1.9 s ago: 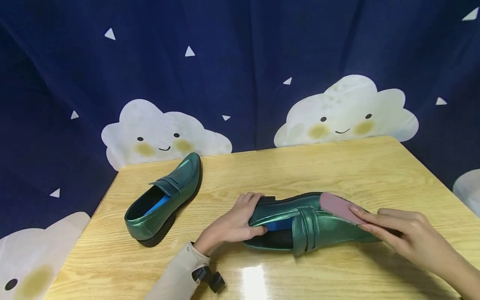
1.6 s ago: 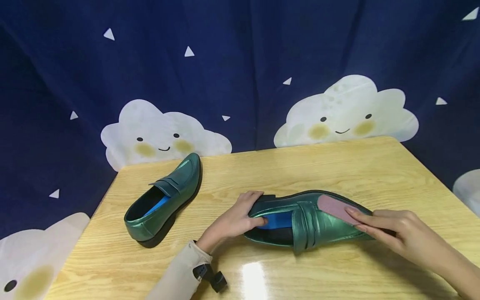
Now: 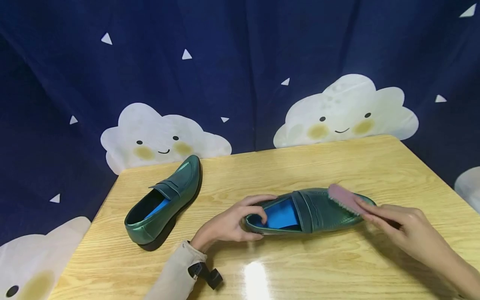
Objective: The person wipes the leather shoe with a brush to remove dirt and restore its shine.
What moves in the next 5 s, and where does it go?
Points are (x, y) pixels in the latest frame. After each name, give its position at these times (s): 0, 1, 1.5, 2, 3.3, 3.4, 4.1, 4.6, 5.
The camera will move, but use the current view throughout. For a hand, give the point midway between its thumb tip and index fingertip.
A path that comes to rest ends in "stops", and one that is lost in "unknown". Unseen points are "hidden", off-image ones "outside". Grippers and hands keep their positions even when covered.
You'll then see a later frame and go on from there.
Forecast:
green leather loafer: (309, 211) (310, 213) (311, 215) (308, 226) (310, 228) (310, 227) (305, 225) (304, 222) (302, 220)
pink shoe brush: (351, 202) (356, 207) (352, 221) (345, 217) (350, 213) (348, 215) (354, 214) (359, 215) (365, 211)
left hand: (265, 231) (261, 235) (270, 210) (265, 224) (264, 222) (264, 221) (258, 212) stops
right hand: (363, 212) (368, 217) (367, 226) (358, 221) (364, 227) (363, 226) (366, 227) (373, 225) (373, 223)

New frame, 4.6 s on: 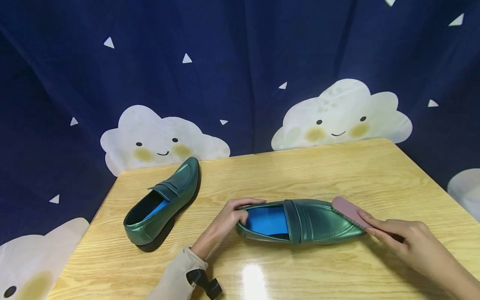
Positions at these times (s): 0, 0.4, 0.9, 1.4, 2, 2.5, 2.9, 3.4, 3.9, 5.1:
pink shoe brush: (355, 215) (361, 212) (357, 214) (349, 213) (330, 223) (328, 223) (344, 217) (343, 218) (328, 225) (333, 210)
left hand: (257, 210) (257, 209) (263, 211) (271, 225) (270, 229) stops
right hand: (368, 225) (368, 223) (366, 220) (358, 221) (345, 228) (339, 230) (350, 226) (351, 226) (343, 232) (336, 217)

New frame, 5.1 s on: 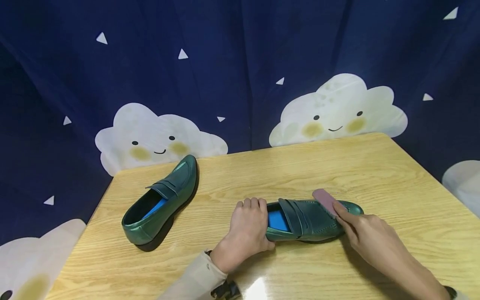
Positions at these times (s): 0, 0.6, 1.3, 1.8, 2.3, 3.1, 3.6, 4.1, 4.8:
pink shoe brush: (331, 205) (309, 206) (307, 218) (324, 222) (332, 237) (353, 215) (354, 210) (349, 210) (317, 210)
right hand: (335, 212) (316, 210) (322, 220) (337, 231) (348, 244) (359, 227) (357, 220) (354, 223) (327, 213)

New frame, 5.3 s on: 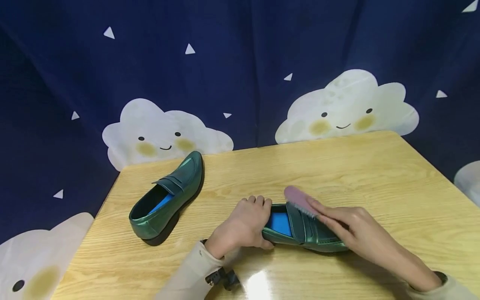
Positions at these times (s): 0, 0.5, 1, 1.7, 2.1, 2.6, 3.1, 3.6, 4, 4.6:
green leather loafer: (307, 227) (313, 228) (311, 226) (316, 229) (310, 222) (319, 234) (312, 236) stops
pink shoe brush: (306, 203) (315, 232) (320, 229) (306, 240) (292, 235) (287, 249) (291, 216) (288, 217) (290, 214) (295, 219)
left hand: (273, 227) (273, 227) (277, 225) (271, 218) (267, 217) (278, 245) (272, 235) stops
right hand: (314, 214) (327, 234) (332, 234) (326, 246) (303, 242) (301, 252) (302, 228) (301, 230) (300, 224) (309, 230)

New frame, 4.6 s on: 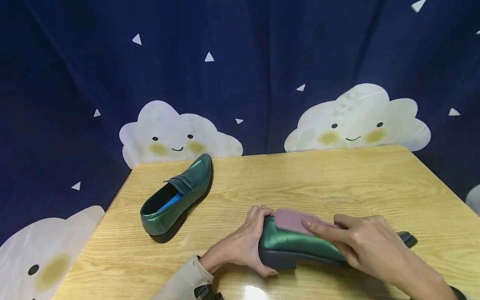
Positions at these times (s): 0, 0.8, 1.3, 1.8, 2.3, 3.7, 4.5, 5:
pink shoe brush: (303, 223) (306, 223) (305, 242) (299, 242) (301, 219) (298, 246) (302, 228) (300, 238)
right hand: (317, 234) (318, 231) (320, 241) (315, 238) (311, 235) (311, 246) (315, 241) (316, 244)

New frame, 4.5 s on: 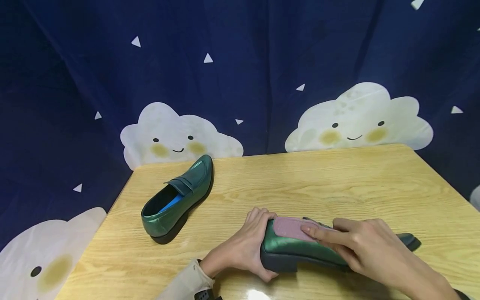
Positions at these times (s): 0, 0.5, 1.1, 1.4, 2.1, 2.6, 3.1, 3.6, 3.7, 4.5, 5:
green leather loafer: (321, 250) (323, 249) (323, 250) (323, 251) (321, 251) (321, 253) (321, 251) (321, 251) (321, 251) (322, 239) (317, 241)
pink shoe brush: (301, 229) (300, 239) (298, 238) (297, 240) (301, 225) (300, 230) (303, 218) (303, 219) (303, 219) (311, 249) (325, 212)
right hand: (315, 242) (316, 245) (314, 245) (312, 246) (315, 236) (314, 240) (318, 232) (318, 232) (318, 232) (326, 250) (341, 228)

